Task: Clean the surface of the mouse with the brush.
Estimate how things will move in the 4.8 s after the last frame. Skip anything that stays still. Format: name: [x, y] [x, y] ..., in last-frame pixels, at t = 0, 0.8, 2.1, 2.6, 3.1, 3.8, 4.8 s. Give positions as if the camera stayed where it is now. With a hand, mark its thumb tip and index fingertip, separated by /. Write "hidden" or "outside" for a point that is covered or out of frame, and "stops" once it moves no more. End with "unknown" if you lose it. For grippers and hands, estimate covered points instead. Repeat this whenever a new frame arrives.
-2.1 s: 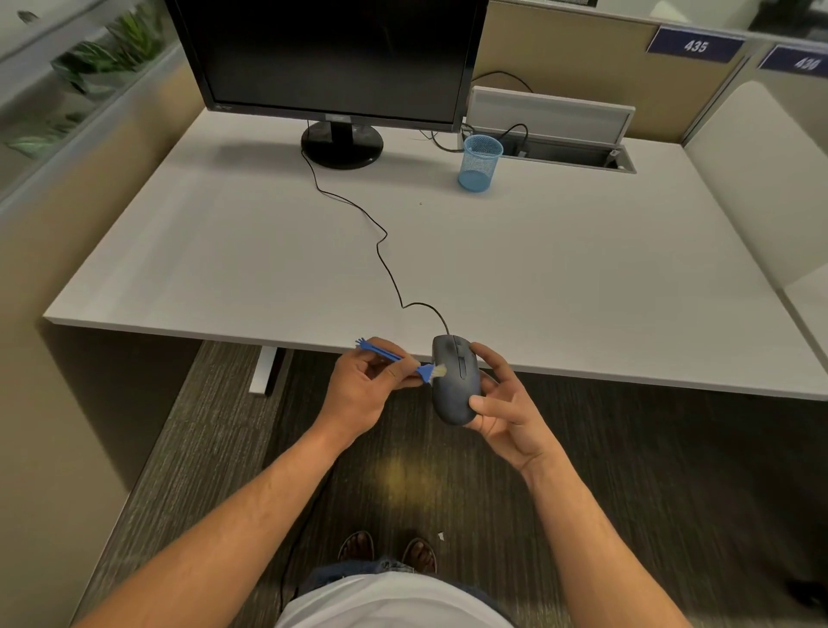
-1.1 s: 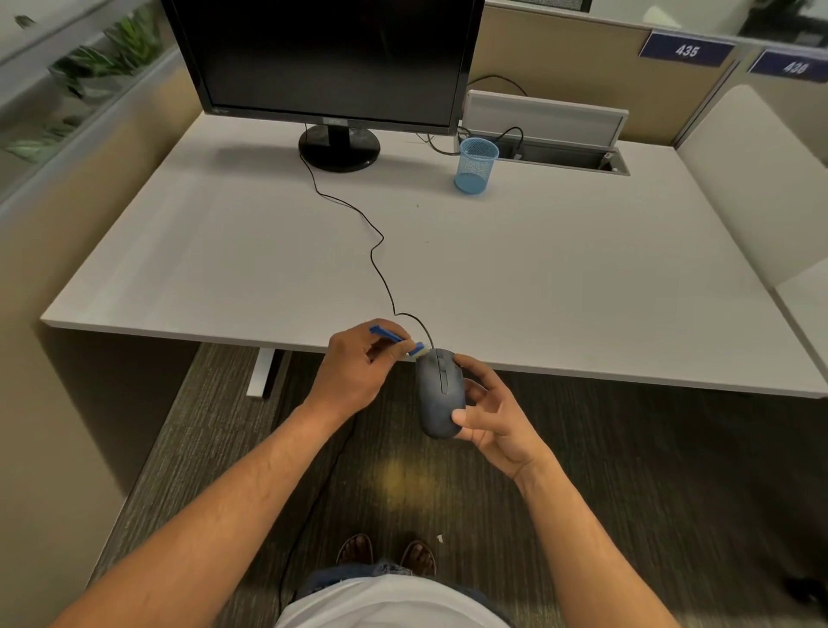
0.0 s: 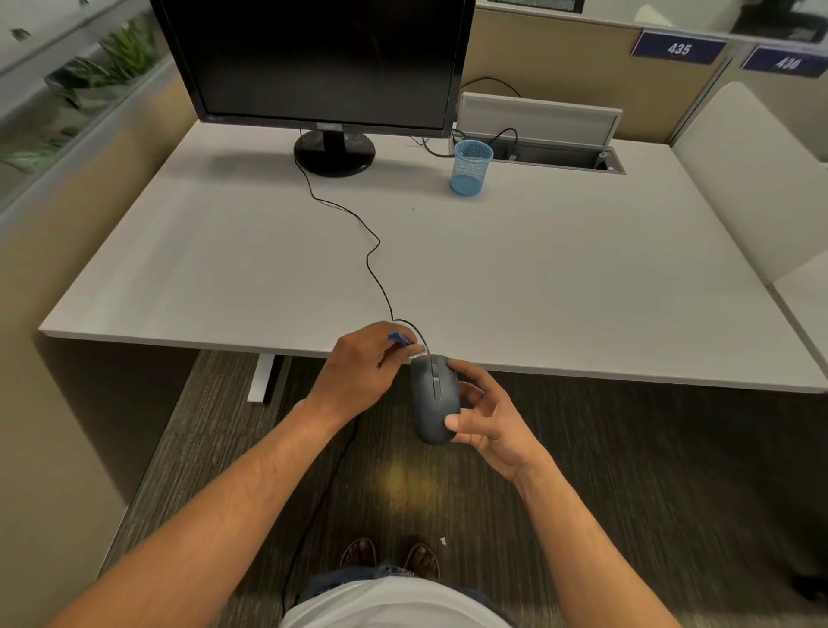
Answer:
dark gray wired mouse: [435, 399] [447, 385] [452, 382] [452, 369] [451, 382] [446, 388] [451, 375]
small blue brush: [405, 344] [421, 427] [391, 385] [418, 415] [372, 356] [383, 359] [402, 412]
left hand: [411, 348]/[413, 340] [428, 430]/[432, 423] [404, 383]/[405, 380] [428, 412]/[426, 406] [381, 352]/[384, 350] [392, 356]/[394, 354] [412, 411]/[411, 404]
right hand: [444, 424]/[443, 366] [451, 409]/[458, 354] [458, 405]/[463, 353] [459, 390]/[466, 342] [459, 406]/[462, 352] [455, 411]/[452, 356] [456, 396]/[464, 347]

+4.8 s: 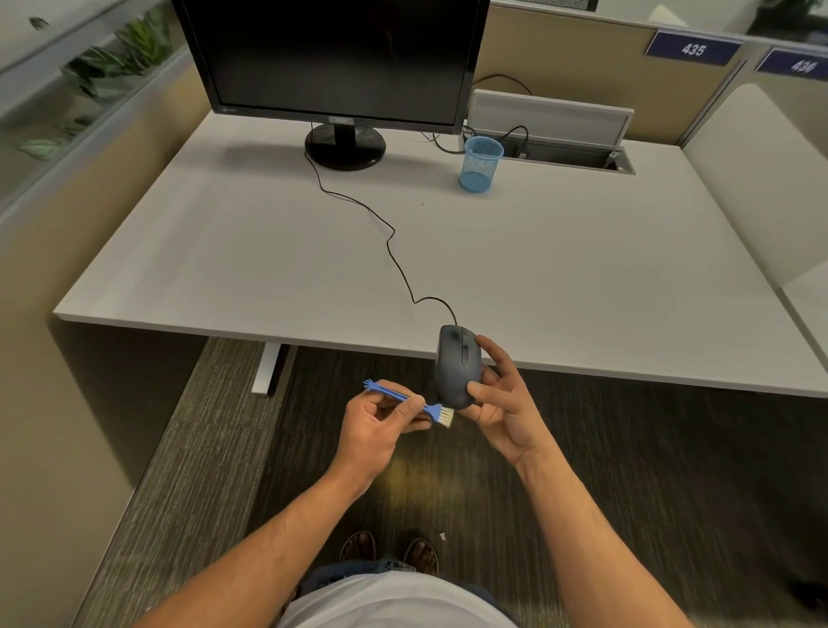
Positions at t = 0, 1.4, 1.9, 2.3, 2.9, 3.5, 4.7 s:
dark gray wired mouse: [458, 366] [456, 370] [458, 361] [449, 370] [435, 380] [424, 389] [419, 392]
small blue brush: [409, 401] [392, 374] [414, 395] [411, 379] [430, 382] [420, 385] [453, 378]
left hand: [419, 400]/[418, 394] [402, 374]/[402, 369] [424, 396]/[423, 389] [415, 376]/[417, 370] [434, 379]/[434, 376] [426, 379]/[429, 377] [421, 400]/[424, 374]
right hand: [463, 388]/[471, 340] [461, 393]/[465, 342] [462, 384]/[471, 336] [453, 394]/[460, 341] [438, 406]/[444, 349] [445, 427]/[434, 363] [447, 390]/[450, 384]

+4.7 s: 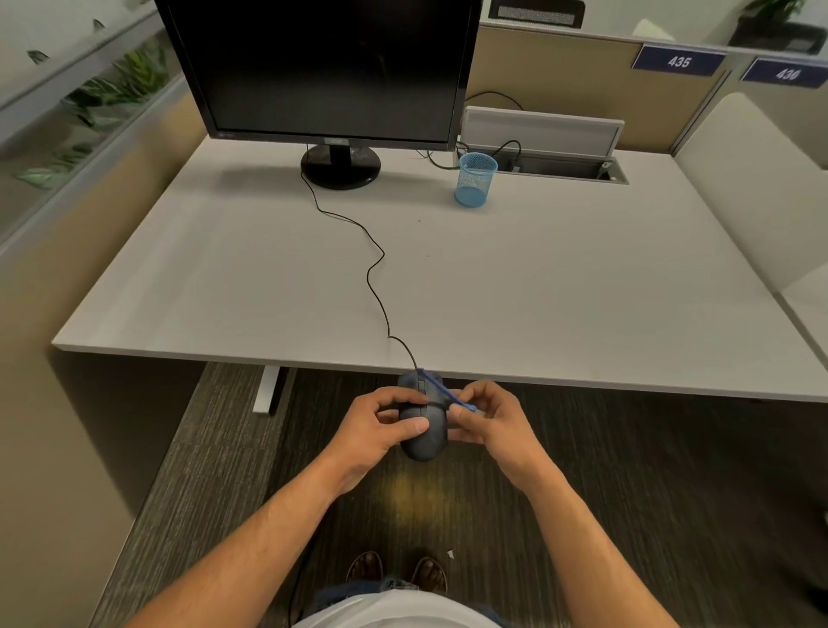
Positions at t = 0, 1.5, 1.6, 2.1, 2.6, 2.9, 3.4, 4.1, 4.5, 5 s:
dark gray wired mouse: [423, 414] [424, 421] [425, 420] [425, 421] [427, 427] [424, 434] [423, 431] [426, 433] [425, 433] [423, 415]
small blue brush: [457, 399] [484, 357] [484, 358] [484, 356] [454, 351] [452, 363] [453, 360] [448, 356] [463, 371] [481, 364]
left hand: [425, 422]/[428, 396] [425, 435]/[415, 377] [426, 433]/[415, 376] [426, 432]/[417, 376] [424, 436]/[424, 381] [419, 443]/[422, 386] [420, 438]/[423, 382] [423, 443]/[427, 385] [420, 443]/[423, 385] [422, 425]/[416, 371]
right hand: [451, 412]/[454, 405] [470, 370]/[473, 367] [470, 370]/[475, 365] [474, 360]/[475, 358] [443, 357]/[446, 360] [445, 366]/[444, 371] [443, 366]/[443, 370] [439, 359]/[440, 363] [455, 375]/[454, 380] [465, 361]/[467, 363]

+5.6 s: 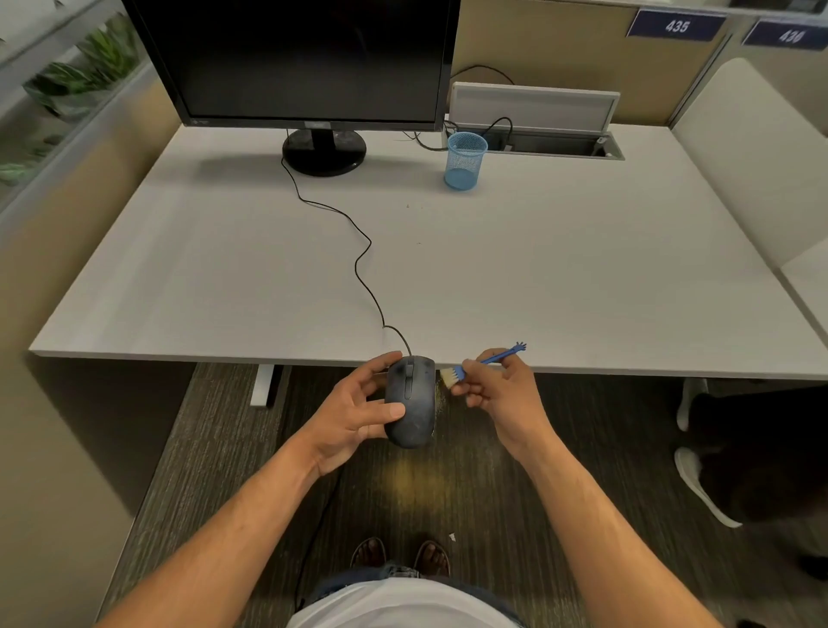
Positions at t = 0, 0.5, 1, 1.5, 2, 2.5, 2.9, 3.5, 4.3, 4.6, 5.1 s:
dark gray wired mouse: [411, 401] [412, 400] [426, 405] [420, 403] [423, 400] [414, 393] [415, 376] [417, 364] [418, 374] [424, 385] [416, 379]
small blue brush: [483, 363] [477, 376] [496, 361] [486, 389] [491, 362] [483, 392] [482, 397] [473, 408] [504, 381] [498, 351] [487, 386]
left hand: [407, 411]/[405, 358] [409, 409]/[407, 357] [423, 415]/[421, 360] [416, 414]/[414, 359] [422, 412]/[417, 357] [411, 402]/[407, 354] [410, 385]/[404, 340] [415, 373]/[404, 329] [417, 385]/[404, 333] [422, 396]/[408, 339] [411, 387]/[406, 349]
right hand: [464, 361]/[466, 359] [456, 374]/[456, 377] [475, 354]/[478, 356] [459, 394]/[470, 387] [463, 359]/[461, 359] [454, 396]/[448, 392] [451, 398]/[447, 394] [442, 406]/[440, 397] [476, 378]/[473, 374] [470, 346]/[467, 343] [456, 386]/[451, 384]

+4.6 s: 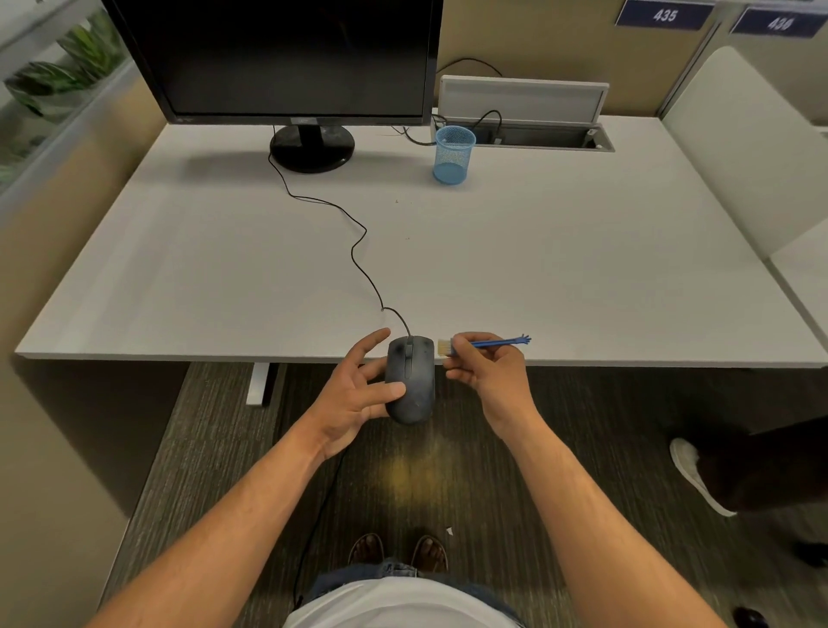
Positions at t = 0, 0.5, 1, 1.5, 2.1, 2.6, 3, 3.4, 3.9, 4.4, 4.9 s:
dark gray wired mouse: [410, 379] [402, 374] [409, 381] [400, 377] [397, 371] [403, 371] [405, 383] [395, 377] [390, 368] stops
small blue brush: [484, 344] [472, 380] [489, 368] [471, 397] [457, 412] [475, 403] [489, 347] [469, 356] [459, 398] [450, 363] [439, 427]
left hand: [407, 391]/[394, 334] [397, 382]/[392, 344] [405, 391]/[397, 343] [396, 387]/[385, 341] [392, 380]/[382, 337] [398, 380]/[388, 338] [401, 392]/[400, 345] [390, 382]/[393, 342] [385, 374]/[383, 336] stops
right hand: [455, 340]/[453, 337] [441, 380]/[437, 378] [458, 365]/[456, 361] [439, 400]/[434, 394] [424, 414]/[421, 407] [442, 402]/[440, 397] [456, 341]/[454, 340] [437, 356]/[436, 353] [422, 403]/[420, 394] [426, 366]/[420, 351] [418, 425]/[410, 407]

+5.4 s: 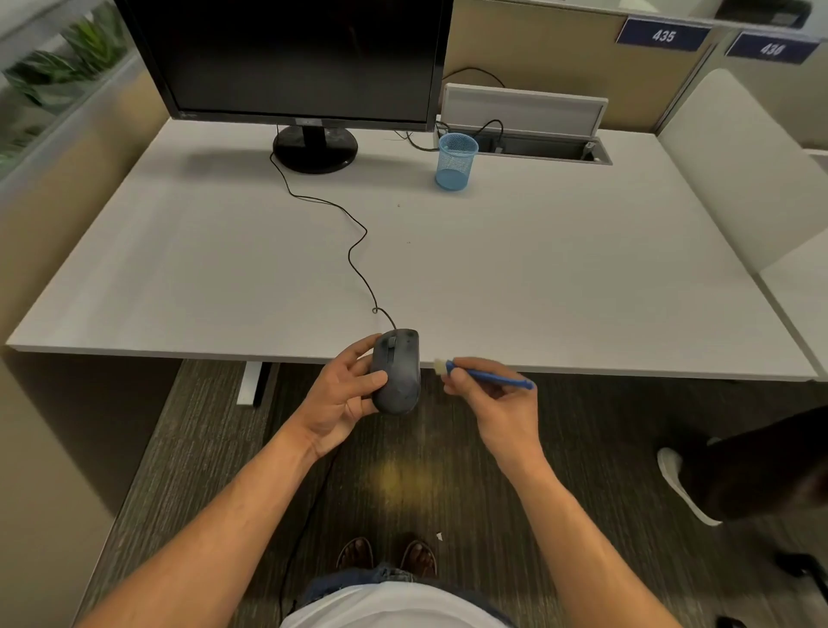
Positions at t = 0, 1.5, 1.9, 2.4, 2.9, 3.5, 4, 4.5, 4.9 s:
dark gray wired mouse: [396, 370] [395, 376] [391, 375] [398, 382] [388, 366] [384, 345] [384, 340] stops
small blue brush: [484, 375] [463, 359] [457, 414] [476, 337] [458, 369] [434, 398] [441, 396] [456, 381] [425, 401]
left hand: [387, 373]/[387, 338] [386, 376]/[392, 340] [378, 380]/[383, 341] [392, 386]/[393, 345] [383, 368]/[379, 335] [375, 350]/[370, 320] [379, 343]/[368, 313] stops
right hand: [453, 374]/[454, 358] [432, 358]/[430, 344] [425, 419]/[424, 401] [450, 333]/[446, 330] [432, 366]/[427, 363] [405, 395]/[403, 386] [412, 393]/[413, 382] [430, 375]/[428, 368] [397, 398]/[395, 386]

